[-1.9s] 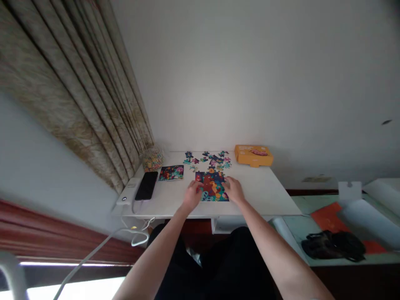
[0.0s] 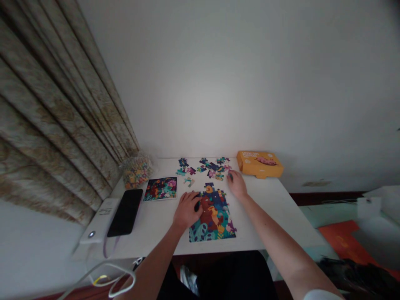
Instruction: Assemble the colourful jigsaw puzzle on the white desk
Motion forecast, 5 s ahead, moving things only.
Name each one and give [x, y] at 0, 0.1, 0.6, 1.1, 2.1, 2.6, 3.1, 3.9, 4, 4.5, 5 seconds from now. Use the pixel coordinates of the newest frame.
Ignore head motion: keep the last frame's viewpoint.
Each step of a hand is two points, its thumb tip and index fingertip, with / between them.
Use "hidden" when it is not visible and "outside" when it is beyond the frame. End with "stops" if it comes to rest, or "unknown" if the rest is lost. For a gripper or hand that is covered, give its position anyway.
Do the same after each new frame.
dark blue corner jigsaw piece: hidden hidden hidden [208, 164] [182, 198] [199, 206] [197, 205] [193, 183] [193, 186] stops
left hand: [199, 206]/[203, 200] [199, 205]/[202, 199] [216, 171]/[214, 164] [212, 170]/[209, 162] [183, 206]/[177, 191] [196, 211]/[199, 202] [198, 209]/[193, 202] [191, 182]/[193, 179] [191, 185]/[193, 182] [194, 192]/[198, 187] [200, 200]/[198, 191]
right hand: [228, 176]/[226, 173] [229, 182]/[230, 177] [230, 183]/[233, 178] [230, 183]/[233, 178] [230, 184]/[233, 181] [203, 212]/[203, 199] [205, 210]/[206, 208] [210, 208]/[211, 199] stops

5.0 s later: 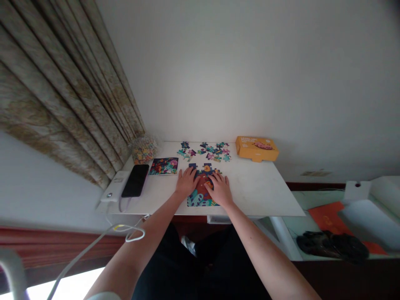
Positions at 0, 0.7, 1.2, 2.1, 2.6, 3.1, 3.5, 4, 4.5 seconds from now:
dark blue edge jigsaw piece: [204, 145] [204, 145] [204, 145] [202, 145] [204, 148] [214, 173] [213, 171] [196, 167] [195, 169]
left hand: [198, 176]/[197, 170] [201, 183]/[200, 175] [197, 183]/[197, 175] [197, 183]/[197, 176] [197, 183]/[197, 176] [206, 182]/[205, 174] [203, 188]/[202, 178] stops
right hand: [206, 183]/[207, 177] [206, 183]/[207, 176] [208, 182]/[208, 179] [200, 147]/[203, 142] [205, 150]/[207, 146] [214, 172]/[216, 170] [211, 172]/[213, 169] [197, 167]/[195, 164] [196, 169]/[195, 167]

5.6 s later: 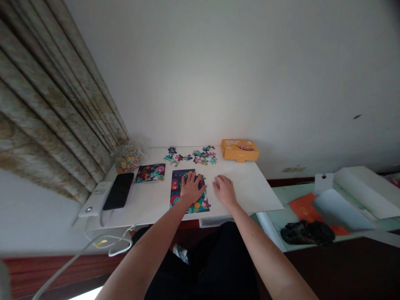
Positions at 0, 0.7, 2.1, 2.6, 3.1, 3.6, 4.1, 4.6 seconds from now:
partly assembled jigsaw puzzle: [189, 193] [181, 196] stops
dark blue corner jigsaw piece: [176, 173] [169, 176] stops
pink and purple jigsaw piece: [197, 160] [197, 160] [200, 162] [210, 169] stops
pale green jigsaw piece: [174, 163] [174, 163] [174, 163] [174, 163] [176, 163] [178, 163] [184, 165] [184, 165]
left hand: [205, 185]/[201, 176] [190, 192]/[189, 181] [187, 191]/[187, 182] [182, 174]/[181, 171] [179, 165]/[173, 159] [180, 166]/[178, 160] [172, 160]/[167, 155] [173, 161]/[171, 156]
right hand: [215, 182]/[214, 179] [215, 182]/[214, 179] [199, 164]/[198, 160] [212, 178]/[213, 173] stops

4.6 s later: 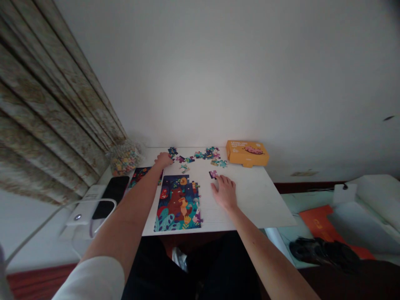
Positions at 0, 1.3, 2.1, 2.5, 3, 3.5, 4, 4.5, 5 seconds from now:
teal jigsaw piece: [223, 163] [222, 175] [203, 207] [203, 209] [204, 209] [204, 208] [204, 206] stops
left hand: [173, 163]/[171, 157] [188, 203]/[190, 194] [193, 209]/[195, 203] [194, 210]/[196, 203] [198, 226]/[203, 214] [197, 223]/[204, 214] [197, 218]/[200, 210] [198, 217]/[202, 209] [193, 213]/[194, 199]
right hand: [214, 183]/[216, 177] [219, 174]/[226, 170] [206, 207]/[203, 202] [205, 205]/[201, 203] [206, 211]/[202, 205] [208, 211]/[202, 206] [205, 210]/[201, 206] [206, 209]/[201, 206] [217, 176]/[217, 172]

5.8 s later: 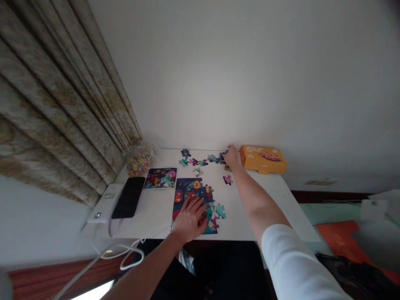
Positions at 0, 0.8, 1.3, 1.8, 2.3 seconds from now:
pink and teal jigsaw piece: [227, 152] [233, 205] [232, 209] [233, 208] [225, 220]
left hand: [206, 219]/[209, 205] [205, 216]/[208, 205] [206, 214]/[209, 204] [206, 214]/[210, 205] [214, 219]/[216, 206]
right hand: [224, 155]/[228, 147] [232, 208]/[229, 198] [231, 210]/[227, 201] [234, 209]/[232, 201] [225, 218]/[223, 212]

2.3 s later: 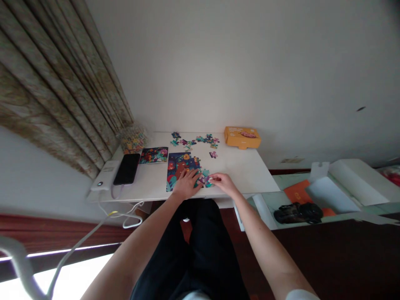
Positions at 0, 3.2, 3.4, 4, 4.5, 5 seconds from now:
pale green jigsaw piece: [188, 148] [188, 148] [188, 148] [187, 147] [189, 146] [198, 148]
left hand: [201, 183]/[202, 174] [163, 158]/[152, 142] [151, 155]/[140, 142] [197, 176]/[196, 168] stops
right hand: [209, 181]/[208, 178] [203, 170]/[202, 171] [195, 157]/[194, 158] [183, 151]/[190, 148] [188, 150]/[192, 143] [198, 151]/[198, 145]

